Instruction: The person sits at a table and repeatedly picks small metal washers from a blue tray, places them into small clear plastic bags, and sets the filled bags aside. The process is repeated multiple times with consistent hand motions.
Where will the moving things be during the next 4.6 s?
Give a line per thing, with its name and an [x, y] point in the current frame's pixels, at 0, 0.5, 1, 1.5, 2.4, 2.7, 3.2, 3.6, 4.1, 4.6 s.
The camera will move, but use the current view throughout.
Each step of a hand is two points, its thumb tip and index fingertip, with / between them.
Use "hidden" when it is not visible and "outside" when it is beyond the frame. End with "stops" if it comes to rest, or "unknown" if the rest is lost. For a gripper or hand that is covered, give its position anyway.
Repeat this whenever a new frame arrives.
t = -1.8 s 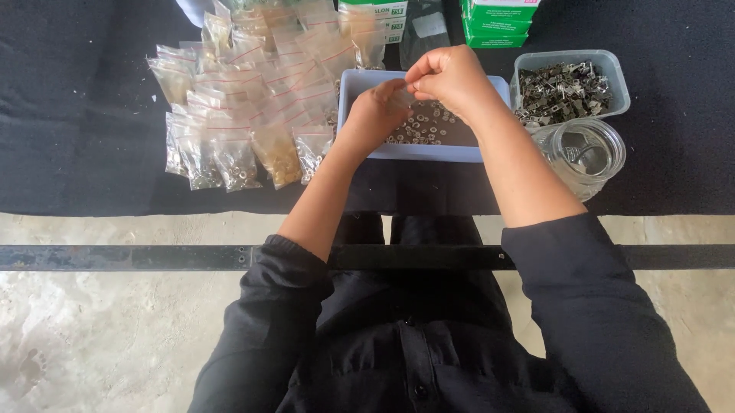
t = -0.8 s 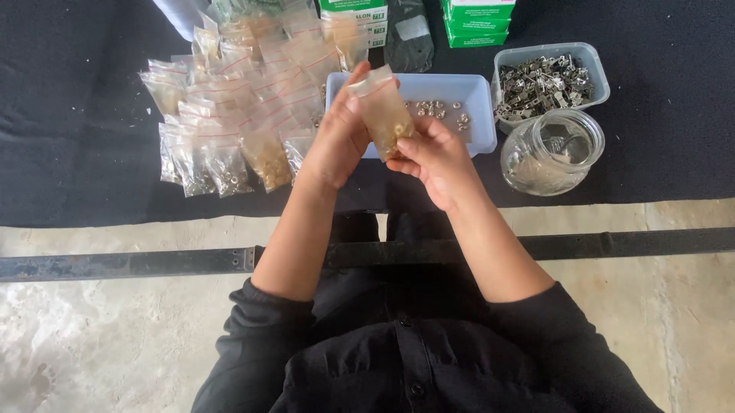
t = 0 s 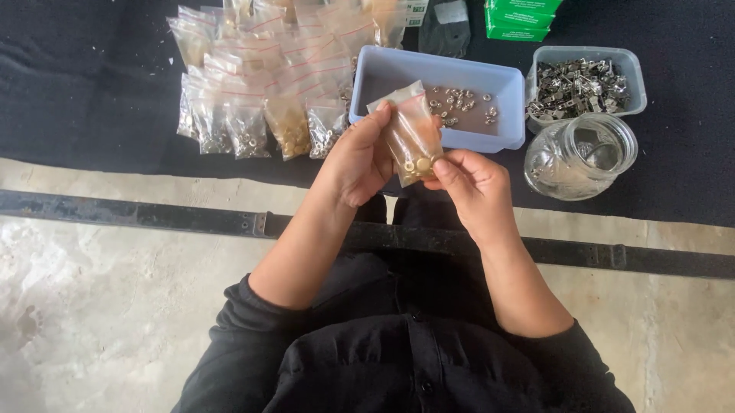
small clear zip bag of gold washers: [409, 133] [417, 141] [412, 191] [401, 161] [381, 19] [384, 21] [389, 13] stops
left hand: [394, 97]/[415, 111] [399, 113]/[425, 120] [421, 191]/[415, 212] [389, 167]/[391, 172] [369, 14]/[372, 15] [368, 15]/outside [399, 227]/[407, 170] [395, 228]/[395, 182] stops
right hand: [434, 161]/[429, 164] [435, 170]/[437, 167] [425, 200]/[429, 190] [446, 216]/[447, 203] [443, 224]/[444, 213] [443, 224]/[444, 214] [450, 223]/[448, 214] [606, 144]/[612, 144] [578, 178]/[564, 176] [643, 129]/[642, 124]

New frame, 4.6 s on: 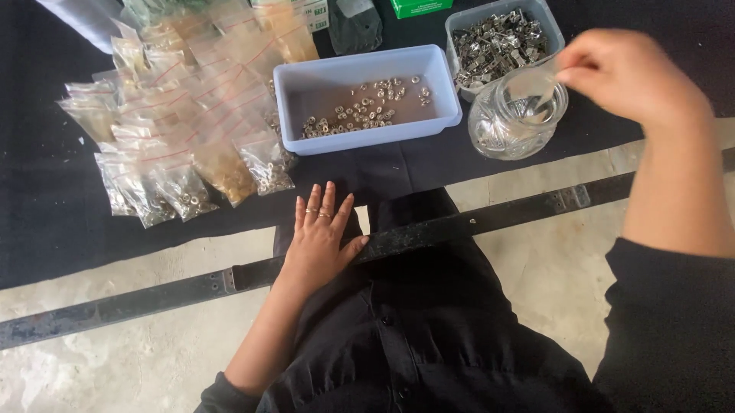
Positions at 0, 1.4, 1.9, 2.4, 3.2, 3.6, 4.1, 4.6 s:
small clear zip bag for silver washers: [533, 80] [378, 218] [365, 273] [367, 273] [363, 272] [356, 267] stops
left hand: [367, 239]/[350, 195] [386, 223]/[377, 220] [374, 277]/[387, 262] [386, 296]/[398, 264] [382, 290]/[397, 255] [372, 275]/[386, 249] [362, 273]/[378, 246] [359, 271]/[374, 242]
right hand: [564, 77]/[561, 71] [389, 234]/[378, 223] [383, 263]/[378, 265] [381, 309]/[376, 289] [380, 288]/[377, 283] [374, 272]/[357, 260] [366, 182]/[355, 180] [308, 125]/[301, 125]

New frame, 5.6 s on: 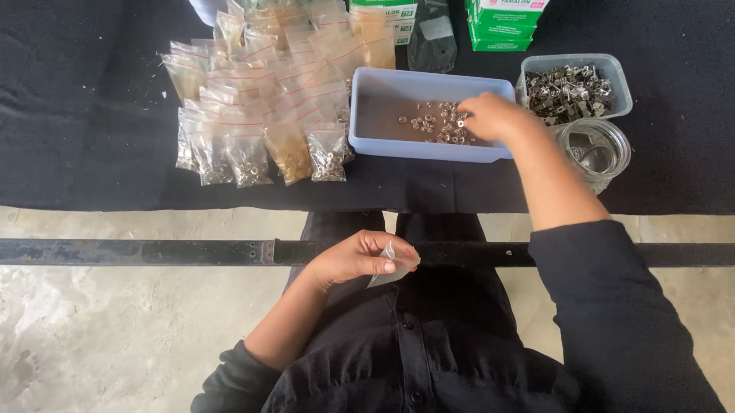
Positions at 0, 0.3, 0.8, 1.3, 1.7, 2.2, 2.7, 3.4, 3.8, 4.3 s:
small clear zip bag for silver washers: [390, 265] [390, 264] [387, 266] [388, 264] [388, 263] [387, 263] [387, 262] [388, 262] [390, 255] [404, 78]
pinch of small silver washers: hidden hidden hidden hidden hidden hidden hidden hidden [436, 131] [448, 112]
left hand: [397, 270]/[415, 250] [398, 271]/[414, 252] [395, 271]/[413, 253] [395, 270]/[413, 252] [395, 269]/[412, 251] [394, 268]/[412, 251] [394, 267]/[411, 250] [394, 267]/[411, 249] [397, 251]/[413, 238] [415, 91]/[411, 72]
right hand: [465, 120]/[458, 113] [458, 111]/[449, 105] [475, 123]/[468, 120] [440, 125]/[447, 135] [412, 150]/[413, 141] [419, 125]/[421, 131] [427, 139]/[428, 135] [434, 146]/[435, 137] [443, 136]/[436, 129] [447, 111]/[449, 104]

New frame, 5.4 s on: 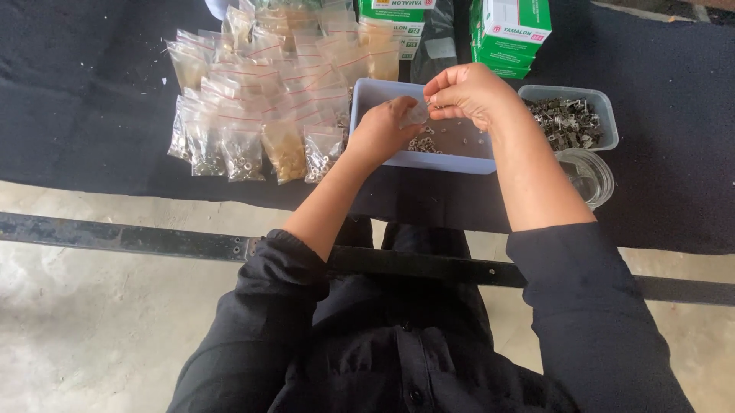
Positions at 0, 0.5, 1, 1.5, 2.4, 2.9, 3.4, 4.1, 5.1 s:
small clear zip bag for silver washers: [415, 115] [415, 114] [415, 113] [416, 113] [395, 91] [395, 93] [397, 93] [404, 110] [404, 111]
pinch of small silver washers: hidden hidden hidden hidden hidden hidden [437, 148] [442, 120] [420, 101]
left hand: [422, 128]/[413, 106] [422, 128]/[412, 106] [423, 127]/[412, 104] [421, 126]/[412, 105] [400, 101]/[393, 80] [402, 100]/[393, 80] [403, 101]/[394, 81] [410, 122]/[404, 102] [410, 123]/[403, 103]
right hand: [429, 101]/[426, 95] [432, 106]/[422, 97] [432, 103]/[419, 100] [442, 103]/[409, 88] [409, 138]/[407, 141] [417, 152]/[426, 146] [443, 155]/[436, 151] [439, 128]/[444, 118] [422, 105]/[413, 98]

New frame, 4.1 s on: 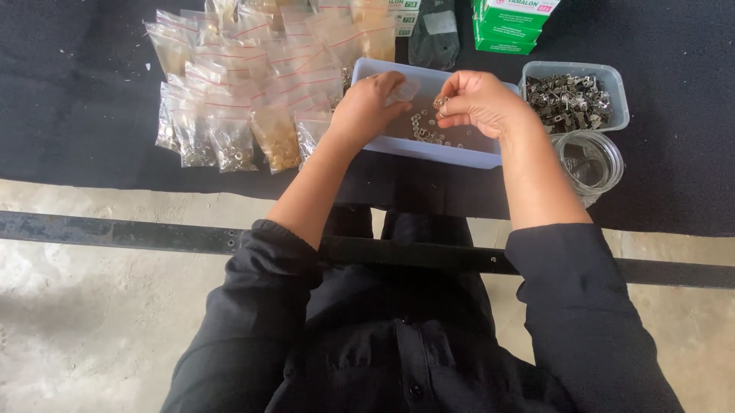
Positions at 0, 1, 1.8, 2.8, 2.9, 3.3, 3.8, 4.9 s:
pinch of small silver washers: [441, 102] [417, 82] [415, 77] [412, 79] [411, 79] hidden hidden hidden
pinch of small silver washers: hidden hidden hidden hidden hidden hidden [416, 120] [428, 85]
right hand: [438, 110]/[443, 100] [419, 87]/[409, 79] [418, 81]/[406, 73] [419, 85]/[411, 73] [418, 85]/[409, 72] [415, 76]/[403, 69] [414, 136]/[413, 127] [428, 82]/[425, 76]

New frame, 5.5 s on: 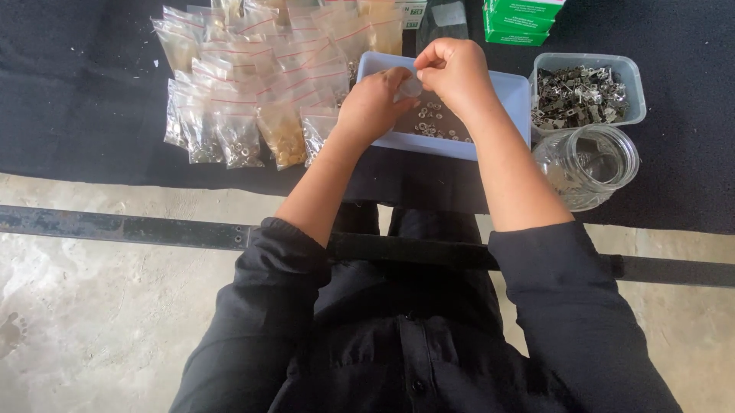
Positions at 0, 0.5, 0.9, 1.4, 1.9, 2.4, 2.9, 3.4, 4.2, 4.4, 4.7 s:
small clear zip bag for silver washers: [409, 87] [409, 86] [394, 76] [404, 112] [395, 83] [401, 88] [406, 92] stops
pinch of small silver washers: hidden hidden hidden hidden hidden [430, 123] [456, 88] [453, 83] [415, 78] hidden hidden
left hand: [414, 101]/[407, 82] [415, 101]/[404, 76] [395, 60]/[397, 45] [401, 95]/[411, 69] [405, 82]/[397, 62] [413, 95]/[402, 76] [412, 103]/[405, 79] [412, 107]/[407, 82] stops
right hand: [423, 75]/[416, 70] [426, 63]/[409, 61] [466, 82]/[453, 73] [428, 136]/[423, 122] [429, 131]/[418, 98] [432, 132]/[429, 123] [454, 91]/[457, 81] [453, 89]/[456, 73] [425, 82]/[409, 74] [425, 75]/[406, 72] [437, 34]/[414, 34]

